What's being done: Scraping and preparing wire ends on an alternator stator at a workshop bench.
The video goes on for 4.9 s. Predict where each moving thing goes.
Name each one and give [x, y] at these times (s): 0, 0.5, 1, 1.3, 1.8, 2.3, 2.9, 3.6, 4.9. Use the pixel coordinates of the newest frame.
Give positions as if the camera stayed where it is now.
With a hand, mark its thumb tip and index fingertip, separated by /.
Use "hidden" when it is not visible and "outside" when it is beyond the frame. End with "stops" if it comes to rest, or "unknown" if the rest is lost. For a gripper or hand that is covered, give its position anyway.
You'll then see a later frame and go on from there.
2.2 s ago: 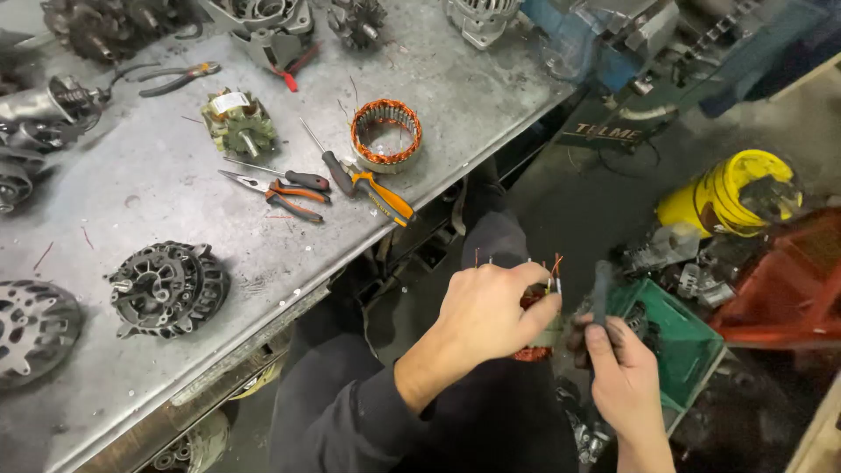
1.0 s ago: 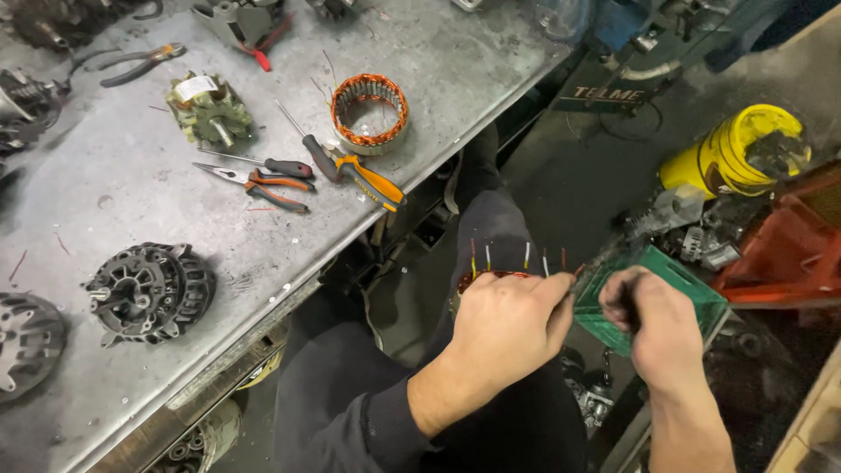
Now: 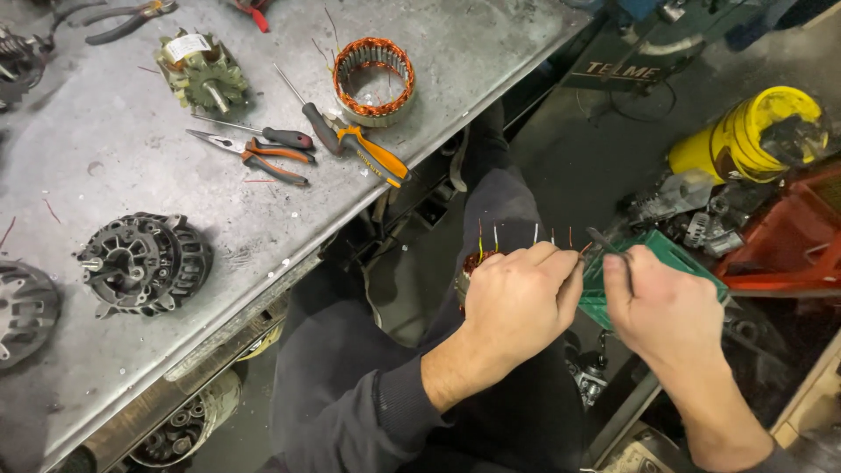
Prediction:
flat grey scraping blade: [610, 250] [594, 264] [602, 256] [597, 264] [611, 254] [625, 243] hidden hidden hidden
left hand: [581, 270]/[572, 269] [578, 270]/[570, 271] [578, 271]/[571, 268] [577, 269]/[565, 274] [580, 267]/[567, 272] [582, 273]/[569, 276] [582, 272]/[568, 278] [583, 282]/[570, 283] [586, 289]/[575, 291]
right hand: [605, 259]/[624, 270] [602, 263]/[634, 287] [606, 268]/[617, 257] [604, 268]/[627, 276] [601, 264]/[639, 287] [613, 250]/[656, 284] [598, 264]/[642, 289] [608, 260]/[646, 295] [600, 274]/[637, 304]

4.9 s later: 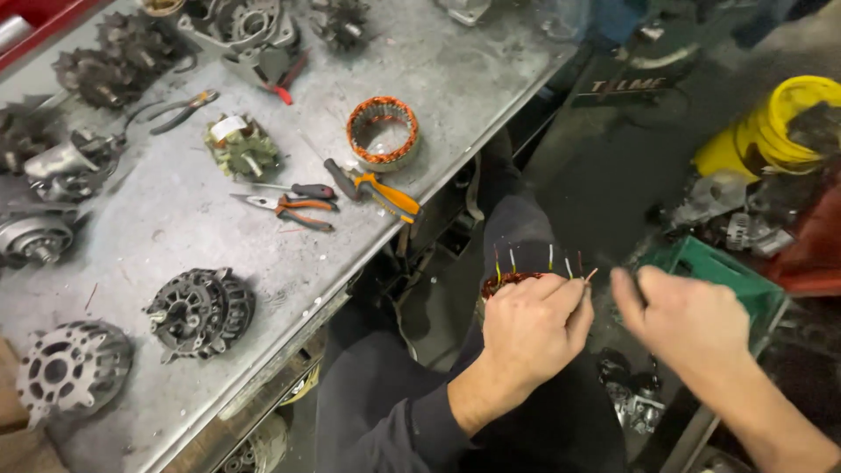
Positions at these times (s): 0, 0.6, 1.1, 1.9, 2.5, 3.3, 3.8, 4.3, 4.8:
large copper-wound stator with sleeved wire leads: [507, 286] [508, 288] [501, 288] [504, 292] [497, 291] [544, 327] [527, 322] [524, 319] [517, 303]
flat grey scraping blade: hidden hidden [606, 263] hidden hidden [602, 294] [597, 289] [587, 302] [564, 313]
left hand: [591, 301]/[581, 304] [591, 294]/[583, 293] [582, 289]/[576, 290] [586, 290]/[577, 291] [578, 290]/[572, 288] [561, 282]/[572, 256] [550, 292]/[564, 261] [537, 279]/[542, 259] [528, 280]/[498, 287]
right hand: [612, 286]/[654, 313] [615, 283]/[654, 312] [604, 283]/[649, 312] [610, 285]/[650, 312] [609, 267]/[653, 297] [580, 314]/[602, 290] [558, 316]/[583, 289] [555, 354]/[580, 282] [520, 339]/[553, 287]

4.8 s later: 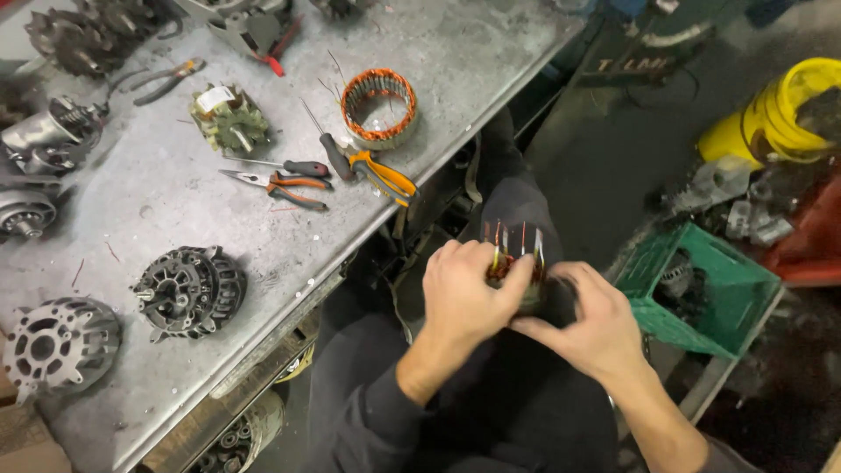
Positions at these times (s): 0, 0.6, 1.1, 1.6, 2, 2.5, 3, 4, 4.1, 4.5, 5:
large copper-wound stator with sleeved wire leads: [515, 286] [521, 313] [513, 322] [526, 324] [533, 330] [538, 331] [544, 329] [548, 329] [543, 337] [546, 340] [539, 341]
flat grey scraping blade: [562, 297] [577, 314] [590, 265] [582, 269] [576, 273] [568, 277] [586, 274] [622, 267] [623, 264] [611, 276] [567, 293]
left hand: [526, 264]/[496, 270] [545, 267]/[537, 264] [536, 265]/[537, 256] [535, 261]/[536, 252] [538, 265]/[537, 256] [542, 268]/[541, 261] [543, 270]/[542, 262] [537, 266]/[541, 264] [550, 288]/[550, 285] [554, 304]/[560, 298] [547, 297]/[556, 293]
right hand: [517, 322]/[552, 271] [557, 294]/[560, 276] [591, 279]/[594, 264] [562, 253]/[594, 275] [579, 238]/[617, 268] [566, 267]/[602, 284] [566, 268]/[603, 289] [609, 268]/[620, 257] [610, 270]/[621, 257] [605, 286]/[611, 269] [569, 291]/[604, 298]

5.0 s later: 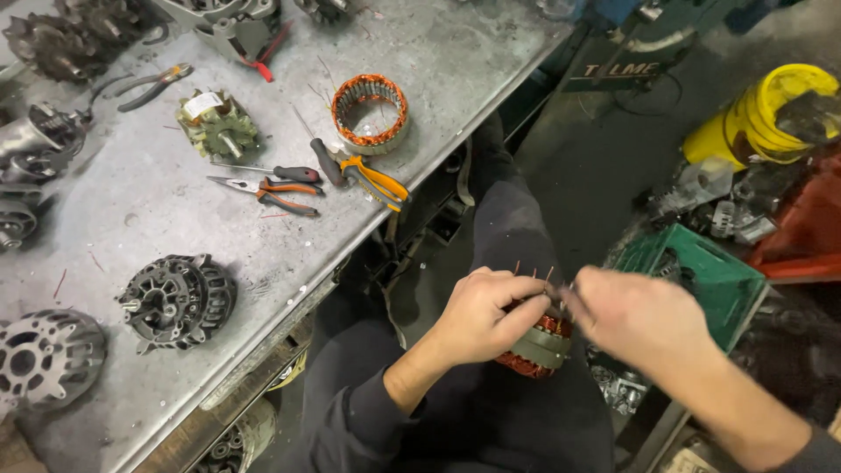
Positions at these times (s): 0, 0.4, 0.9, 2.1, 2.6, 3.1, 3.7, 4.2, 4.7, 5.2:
large copper-wound stator with sleeved wire leads: [536, 342] [526, 338] [537, 347] [532, 340] [521, 342] [526, 342] [539, 346] [506, 319] [545, 350] [535, 338]
left hand: [543, 297]/[551, 293] [532, 296]/[541, 293] [542, 302]/[546, 294] [536, 308]/[541, 298] [524, 303]/[535, 297] [529, 307]/[537, 299] [545, 312]/[548, 302] [576, 329]/[566, 327] [561, 316]/[549, 322] [541, 300]/[542, 293]
right hand: [565, 290]/[600, 296] [554, 280]/[598, 293] [562, 296]/[600, 300] [562, 290]/[603, 301] [557, 276]/[596, 290] [564, 274]/[606, 289] [566, 295]/[614, 308] [595, 295]/[646, 311] [592, 279]/[632, 296] [578, 270]/[618, 284]

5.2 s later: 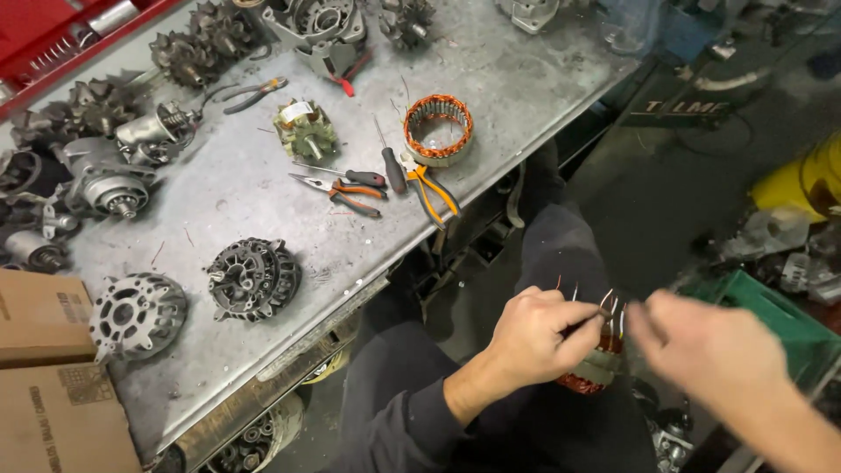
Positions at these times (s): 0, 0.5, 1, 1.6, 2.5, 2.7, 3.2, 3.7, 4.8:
large copper-wound stator with sleeved wire leads: [586, 360] [564, 356] [544, 351] [527, 342] [542, 347] [543, 348] [524, 332] [523, 335] [551, 345]
flat grey scraping blade: hidden [625, 280] [587, 279] [555, 271] hidden hidden [560, 256] hidden hidden
left hand: [596, 324]/[596, 317] [575, 326]/[575, 317] [562, 334]/[561, 321] [527, 277]/[532, 274] [548, 288]/[548, 284] [547, 286]/[548, 281] [526, 279]/[533, 275] [532, 283]/[537, 277] [554, 295]/[552, 289]
right hand: [636, 301]/[678, 320] [602, 296]/[586, 286] [569, 300]/[563, 306] [570, 280]/[573, 267] [577, 280]/[616, 297] [573, 289]/[611, 308] [558, 274]/[596, 287] [565, 270]/[601, 286] [589, 288]/[621, 302]

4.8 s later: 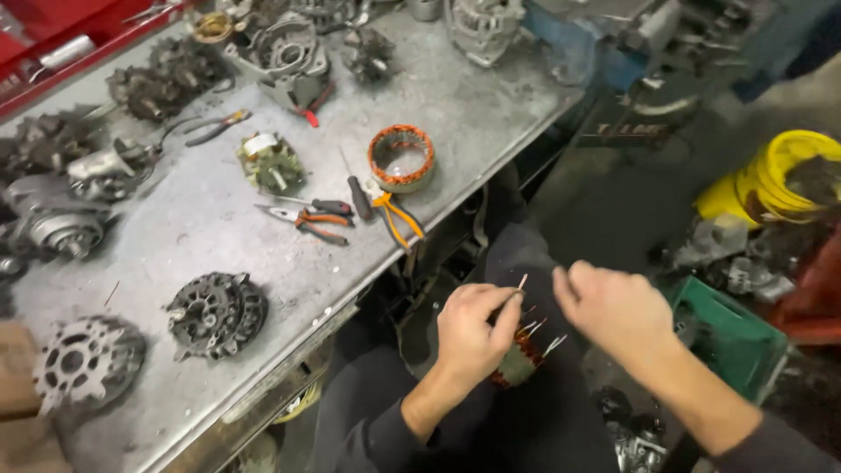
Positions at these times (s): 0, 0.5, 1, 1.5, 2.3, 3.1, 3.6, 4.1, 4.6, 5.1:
large copper-wound stator with sleeved wire leads: [515, 357] [523, 362] [514, 362] [487, 350] [483, 345] [526, 347] [537, 376] [549, 383] stops
flat grey scraping blade: hidden [561, 274] hidden hidden [513, 260] [600, 307] [623, 366] [589, 291] [582, 309] [553, 317]
left hand: [515, 308]/[513, 302] [528, 305]/[525, 301] [515, 306]/[518, 300] [487, 304]/[496, 305] [478, 304]/[482, 297] [505, 289]/[514, 304] [533, 317]/[539, 309] [546, 325]/[552, 317] stops
right hand: [548, 298]/[578, 310] [556, 286]/[589, 303] [562, 285]/[594, 302] [532, 271]/[562, 275] [521, 269]/[550, 272] [577, 313]/[550, 314] [595, 368]/[602, 356] [541, 288]/[548, 284] [581, 317]/[597, 299] [565, 314]/[600, 336]

